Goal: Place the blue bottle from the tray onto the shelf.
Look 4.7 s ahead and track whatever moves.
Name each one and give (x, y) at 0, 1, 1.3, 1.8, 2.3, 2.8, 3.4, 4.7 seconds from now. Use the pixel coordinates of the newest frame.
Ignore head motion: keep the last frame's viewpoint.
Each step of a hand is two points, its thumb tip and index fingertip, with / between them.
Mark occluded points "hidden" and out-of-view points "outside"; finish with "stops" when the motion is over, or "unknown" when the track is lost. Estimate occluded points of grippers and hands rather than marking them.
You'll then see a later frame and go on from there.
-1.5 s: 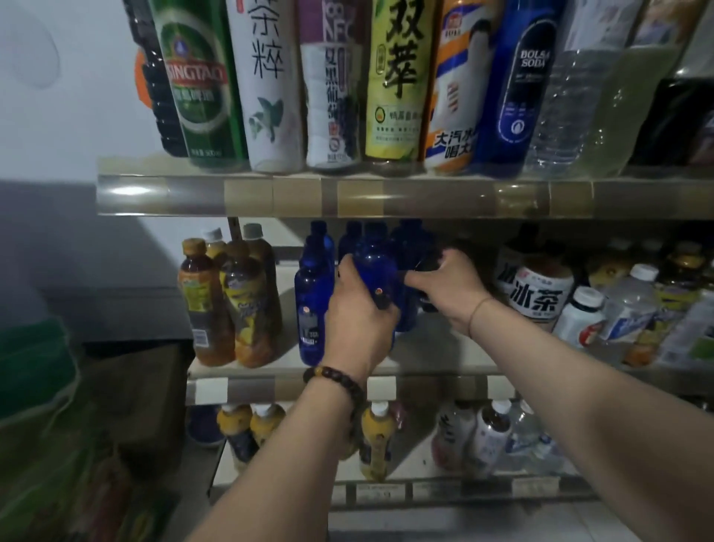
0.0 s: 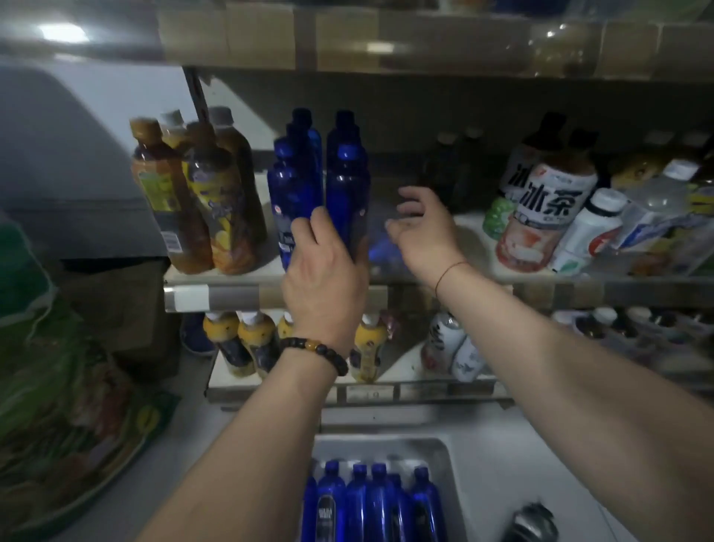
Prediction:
blue soda bottle: (308, 508) (306, 513) (311, 514) (348, 483) (431, 264) (412, 175) (397, 177) (407, 183)
blue soda bottle: (380, 508) outside (389, 539) (399, 494) (511, 251) (427, 123) (398, 139) (400, 138)
left hand: (362, 237)/(322, 217) (320, 541)/(288, 523) (324, 541)/(290, 532) (366, 503)/(343, 465) (455, 255)/(420, 224) (420, 193)/(386, 175) (404, 204)/(391, 192) (406, 242)/(396, 220)
right hand: (391, 225)/(399, 195) (365, 531)/(396, 499) (373, 531)/(381, 514) (386, 504)/(386, 475) (460, 258)/(470, 209) (425, 161)/(419, 158) (398, 165)/(395, 155) (386, 222)/(403, 209)

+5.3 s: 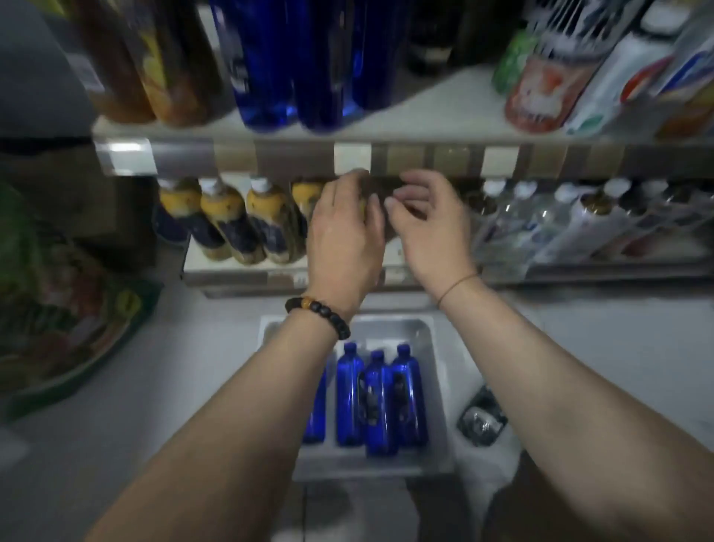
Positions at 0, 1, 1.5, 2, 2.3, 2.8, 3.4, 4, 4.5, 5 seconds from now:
blue soda bottle: (316, 408) (308, 402) (372, 247) outside (388, 18) (391, 36) (389, 45) (387, 56) (386, 62) (386, 72)
blue soda bottle: (408, 397) (395, 407) (426, 250) outside outside outside (434, 1) (434, 1) (434, 11) (428, 4)
dark bottle with black label: (433, 39) (433, 39) (433, 39) hidden hidden hidden (466, 22) (472, 49) (464, 58) (464, 58)
left hand: (370, 195)/(362, 173) (329, 411)/(305, 391) (399, 256)/(369, 220) (433, 8)/outside (410, 40)/(353, 9) (414, 69)/(361, 45) (406, 64)/(360, 48) (405, 64)/(359, 46) (404, 72)/(357, 45) (395, 86)/(352, 51)
right hand: (389, 203)/(402, 178) (388, 396)/(405, 376) (399, 269)/(425, 213) outside (428, 10)/(443, 1) (443, 14)/(437, 1) outside outside outside outside

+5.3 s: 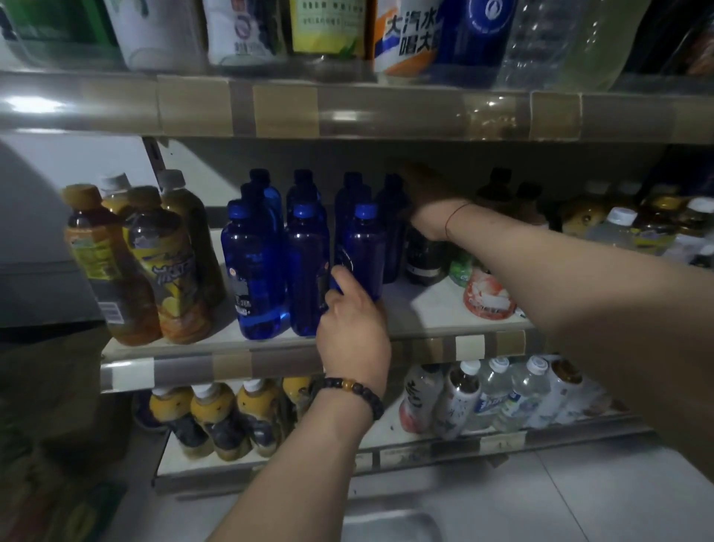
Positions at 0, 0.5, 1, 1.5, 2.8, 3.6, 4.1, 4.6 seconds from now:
blue soda bottle: (364, 259) (354, 247) (354, 247) (354, 247) (354, 247) hidden hidden hidden
blue soda bottle: (392, 227) (403, 190) stops
blue soda bottle: outside outside outside outside (439, 384) (427, 256) (410, 274) (410, 279)
blue soda bottle: outside outside outside outside (498, 330) (432, 226) hidden hidden
left hand: (368, 302)/(337, 278) (358, 493)/(346, 481) outside outside (443, 333)/(403, 275) (444, 270)/(404, 218) (423, 207)/(389, 218) (412, 208)/(384, 216)
right hand: (394, 205)/(390, 165) (411, 466)/(402, 445) outside outside (434, 291)/(449, 243) (440, 223)/(437, 231) (419, 201)/(417, 207) (407, 190)/(407, 194)

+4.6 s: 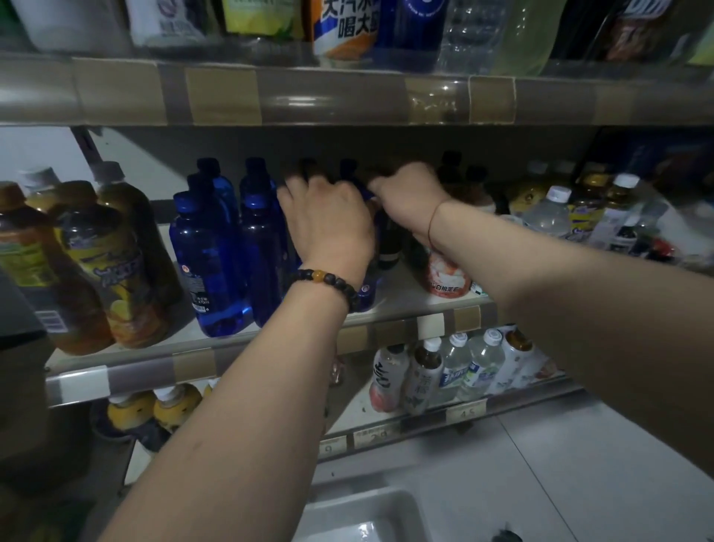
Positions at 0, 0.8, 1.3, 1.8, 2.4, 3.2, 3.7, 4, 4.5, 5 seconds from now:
blue soda bottle: (263, 259) (263, 259) (263, 259) (263, 259) (263, 259) (271, 271) stops
left hand: (366, 192)/(339, 201) (335, 196)/(315, 193) (334, 189)/(314, 184) (335, 194)/(314, 190) (337, 193)/(318, 187) (271, 197)/(267, 178) (266, 195)/(268, 176) (266, 199)/(264, 177) (278, 203)/(264, 179) (279, 200)/(277, 183)
right hand: (360, 174)/(362, 178) (346, 200)/(367, 204) (375, 176)/(374, 176) (355, 179)/(357, 173) (348, 202)/(369, 204) (303, 208)/(319, 197) (308, 208)/(312, 190) (312, 206)/(311, 191) stops

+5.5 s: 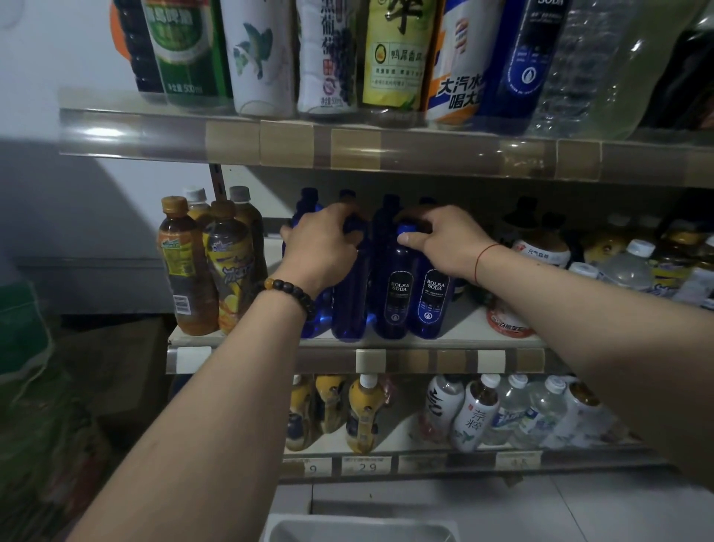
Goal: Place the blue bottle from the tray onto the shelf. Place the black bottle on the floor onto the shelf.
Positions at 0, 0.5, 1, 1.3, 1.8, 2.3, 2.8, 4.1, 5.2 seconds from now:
blue soda bottle: (317, 313) (317, 313) (317, 313) (303, 296) (298, 289) (299, 290) (301, 283) (309, 281) (309, 281)
left hand: (360, 228)/(365, 215) (371, 225)/(362, 211) (365, 228)/(367, 214) (314, 226)/(335, 216) (296, 226)/(306, 211) (303, 225)/(303, 203) (306, 228)/(304, 205) (313, 231)/(306, 209) outside
right hand: (398, 236)/(394, 222) (397, 235)/(393, 219) (397, 235)/(398, 222) (332, 234)/(336, 221) (335, 232)/(337, 226) (335, 231)/(341, 226) (337, 230)/(341, 220) (345, 245)/(352, 212) outside

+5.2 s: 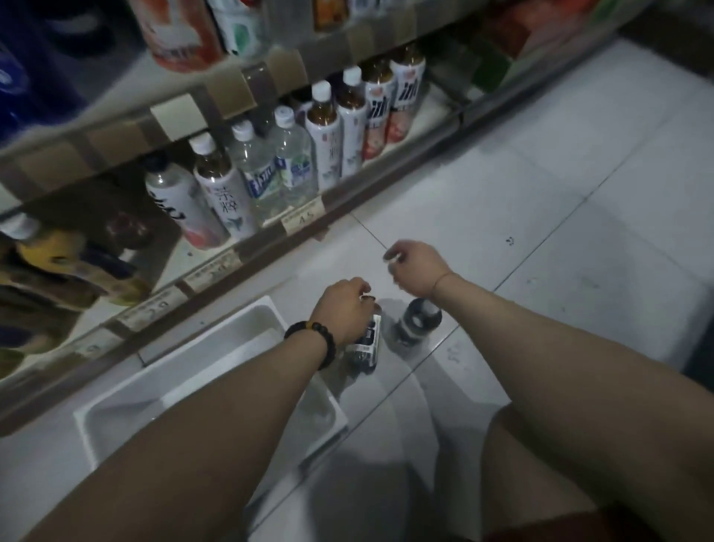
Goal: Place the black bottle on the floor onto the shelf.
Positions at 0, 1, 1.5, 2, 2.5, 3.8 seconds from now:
black-label bottle with white cap: (418, 321) (330, 185) (195, 80) outside outside outside
left hand: (368, 297)/(366, 289) (366, 241)/(319, 200) (274, 165)/(216, 113) (162, 71)/(50, 40) (41, 17)/outside (60, 65)/(54, 55)
right hand: (394, 267)/(386, 263) (324, 173)/(331, 150) (222, 105)/(206, 47) outside outside outside

